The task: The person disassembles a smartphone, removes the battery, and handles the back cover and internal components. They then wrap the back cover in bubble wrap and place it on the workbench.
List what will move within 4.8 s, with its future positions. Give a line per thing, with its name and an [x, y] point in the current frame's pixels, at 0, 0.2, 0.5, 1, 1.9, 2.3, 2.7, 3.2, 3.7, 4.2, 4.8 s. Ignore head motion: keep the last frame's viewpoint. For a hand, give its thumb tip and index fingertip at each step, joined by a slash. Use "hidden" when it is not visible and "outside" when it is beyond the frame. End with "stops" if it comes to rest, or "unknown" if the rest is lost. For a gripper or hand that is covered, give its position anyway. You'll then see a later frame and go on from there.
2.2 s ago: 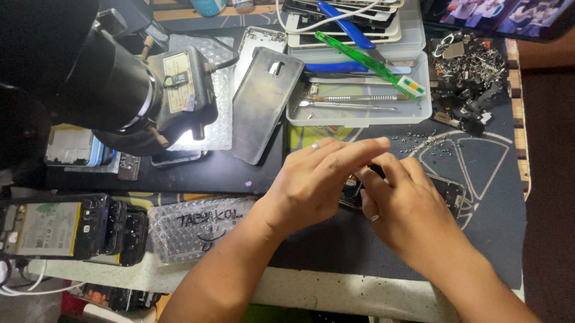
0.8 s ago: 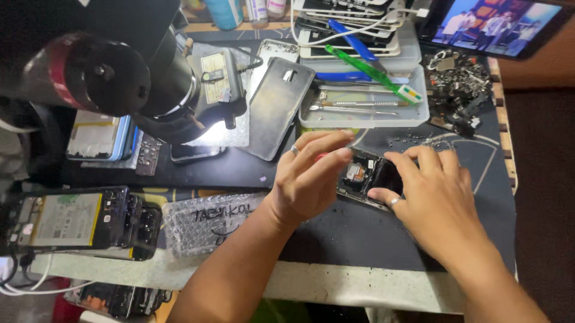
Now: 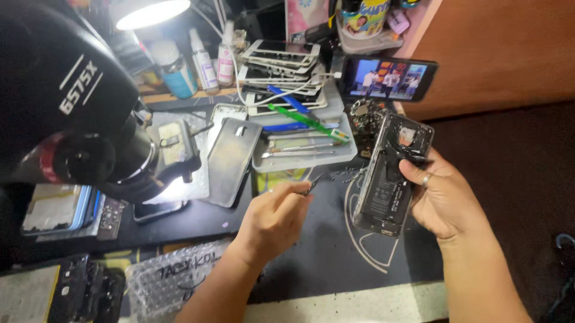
opened black smartphone: [394, 175] [385, 176] [369, 180] [363, 186] [381, 173] [373, 174] [359, 219] [351, 179] [357, 175] [359, 173] [369, 170]
red-capped precision screwdriver: [311, 187] [314, 185] [317, 184] [324, 176] [304, 203] stops
white phone back cover with gray inside: [232, 161] [232, 161] [232, 161] [232, 161] [240, 145] [241, 149] [357, 173] [346, 176] [354, 173] [357, 170] [363, 171]
left hand: [309, 198]/[303, 199] [305, 211]/[311, 203] [309, 205]/[311, 199] [312, 195]/[322, 179] [253, 178]/[252, 175] [250, 176]/[251, 177] [300, 186]/[296, 178] [308, 181]/[312, 169] [347, 211]/[323, 164] [351, 220]/[323, 165] [344, 217]/[332, 165]
right hand: [403, 161]/[394, 138] [425, 142]/[398, 133] [390, 159]/[375, 146] [376, 178]/[367, 156] [404, 160]/[394, 146] [396, 160]/[389, 146] [375, 171]/[372, 151] [380, 160]/[358, 153] [381, 162]/[367, 151] [380, 167]/[366, 151] [408, 156]/[391, 142]

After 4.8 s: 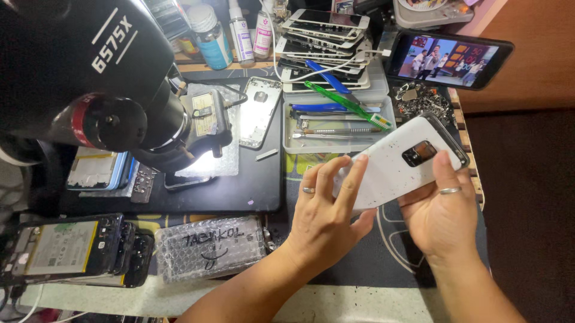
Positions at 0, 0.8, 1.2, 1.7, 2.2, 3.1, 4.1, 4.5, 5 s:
opened black smartphone: [402, 163] [398, 168] [401, 169] [420, 174] [437, 179] [410, 159] [418, 177] [413, 189] [408, 204]
white phone back cover with gray inside: [396, 164] [395, 167] [399, 169] [420, 176] [439, 183] hidden [403, 170] [452, 279] [446, 289]
left hand: [368, 211]/[362, 155] [371, 213]/[370, 161] [370, 209]/[375, 165] [380, 215]/[362, 161] [384, 234]/[380, 213] [371, 200]/[368, 193] [379, 222]/[353, 222] [415, 297]/[427, 277] [414, 308]/[425, 289]
right hand: [449, 153]/[430, 135] [482, 153]/[434, 133] [486, 155]/[443, 135] [491, 147]/[474, 139] [495, 145]/[468, 146] [411, 158]/[404, 150] [417, 202]/[419, 180] [485, 274]/[472, 271] [467, 218]/[476, 220]

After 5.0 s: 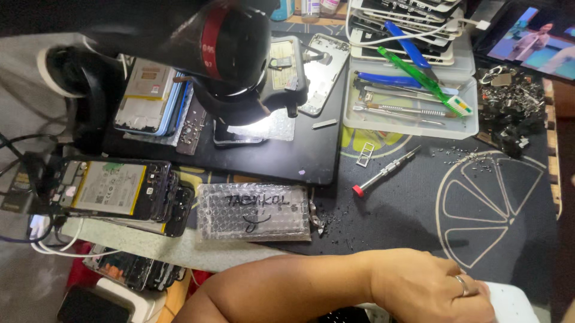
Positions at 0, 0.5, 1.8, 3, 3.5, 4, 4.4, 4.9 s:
opened black smartphone: [476, 208] [467, 224] [472, 188] [454, 181] [441, 190] [425, 206] [430, 204] [425, 209]
white phone back cover with gray inside: [508, 304] [467, 227] hidden hidden hidden hidden hidden hidden
SIM card tray: [365, 154] [365, 154] [410, 148] [415, 148] [408, 159] hidden hidden hidden
left hand: [457, 315]/[473, 299] [448, 255]/[440, 246] [395, 151]/[404, 137] [401, 157]/[401, 153] [401, 160]/[404, 149] [392, 153]/[401, 144] [407, 166]/[409, 123] [396, 161]/[402, 130]
right hand: [530, 232]/[542, 237] [435, 184]/[440, 158] [485, 178]/[479, 164] [463, 175]/[457, 163] [451, 183]/[445, 170] [436, 195]/[420, 182] [437, 191]/[422, 179] [433, 195]/[411, 185]

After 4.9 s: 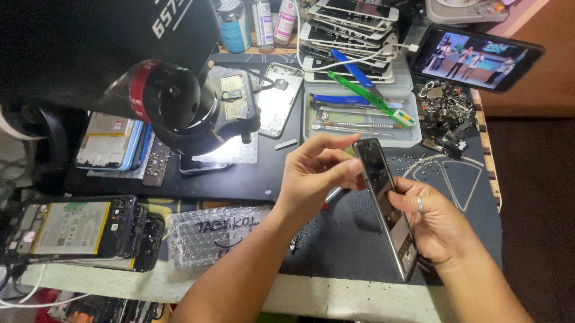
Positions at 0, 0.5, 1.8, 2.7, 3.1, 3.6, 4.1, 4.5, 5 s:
opened black smartphone: [386, 208] [389, 206] [392, 197] [400, 177] [392, 179] [389, 183] [386, 209] [391, 197] [400, 179]
left hand: [353, 167]/[356, 139] [361, 173]/[360, 134] [368, 170]/[363, 132] [349, 160]/[349, 147] [351, 162]/[351, 154] [355, 164]/[355, 157] [367, 179]/[362, 171] [366, 169]/[369, 159] [362, 158]/[371, 145]
right hand: [392, 194]/[374, 187] [394, 189]/[379, 184] [398, 185]/[384, 169] [404, 179]/[416, 149] [396, 183]/[413, 156] [394, 194]/[414, 166] [386, 191]/[369, 178] [396, 181]/[379, 169] [404, 170]/[393, 154]

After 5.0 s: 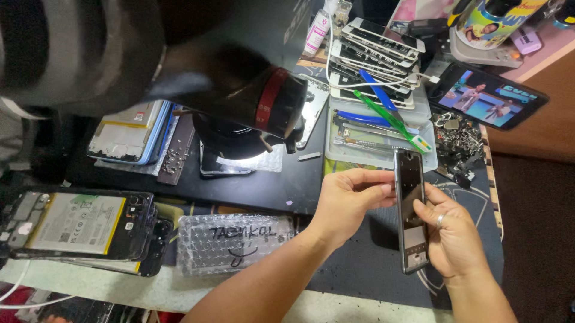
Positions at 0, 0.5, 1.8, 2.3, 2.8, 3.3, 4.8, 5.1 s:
opened black smartphone: [411, 210] [406, 204] [449, 205] [431, 212] [422, 214] [421, 212] [420, 215] [407, 220]
SIM card tray: hidden hidden [372, 170] [400, 171] [404, 182] [399, 179] [400, 183] hidden
left hand: [386, 187]/[394, 175] [379, 180]/[383, 174] [361, 166]/[357, 165] [386, 192]/[390, 183] [389, 191]/[394, 187] [386, 190]/[391, 185] [394, 189]/[399, 170] [390, 200]/[388, 161]
right hand: [417, 202]/[406, 185] [412, 201]/[410, 177] [459, 199]/[439, 181] [441, 203]/[431, 191] [429, 205]/[420, 185] [429, 206]/[426, 179] [426, 207]/[419, 184] [416, 214]/[407, 187]

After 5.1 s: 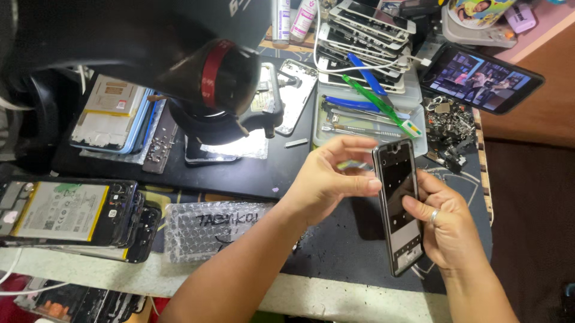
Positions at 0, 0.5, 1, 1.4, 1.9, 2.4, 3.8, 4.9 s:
opened black smartphone: [398, 206] [398, 209] [393, 205] [393, 198] [395, 195] [393, 202] [388, 186] [386, 213]
left hand: [377, 185]/[376, 146] [375, 177]/[378, 148] [369, 172]/[371, 150] [370, 166]/[371, 154] [363, 160]/[362, 162] [365, 167]/[355, 159] [383, 182]/[374, 153] [382, 178]/[378, 164]
right hand: [406, 200]/[398, 173] [404, 194]/[388, 181] [400, 199]/[391, 177] [400, 192]/[395, 169] [398, 194]/[403, 164] [397, 201]/[399, 169] [396, 183]/[397, 164] [279, 115]/[287, 90]

